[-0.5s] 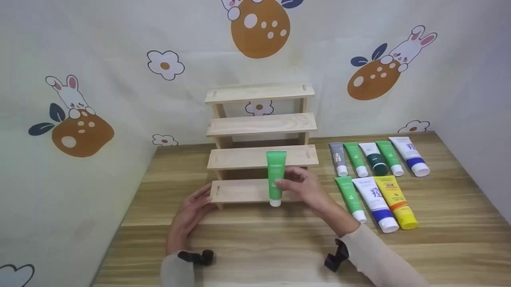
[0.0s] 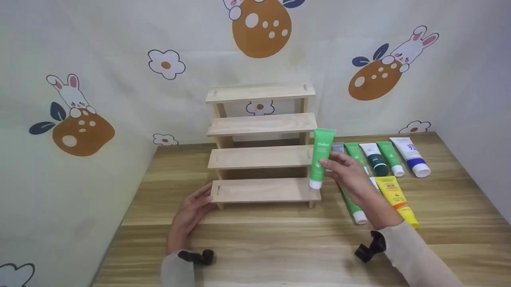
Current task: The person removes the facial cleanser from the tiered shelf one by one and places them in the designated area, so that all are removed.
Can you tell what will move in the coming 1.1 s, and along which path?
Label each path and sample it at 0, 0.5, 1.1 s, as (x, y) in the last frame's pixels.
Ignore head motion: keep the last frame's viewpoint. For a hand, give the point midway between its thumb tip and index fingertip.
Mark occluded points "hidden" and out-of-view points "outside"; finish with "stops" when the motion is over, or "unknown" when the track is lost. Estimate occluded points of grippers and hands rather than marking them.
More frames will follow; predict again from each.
green facial cleanser tube with white cap: (320, 158) (356, 154) (400, 164)
right hand: (317, 159) (354, 155) (400, 161)

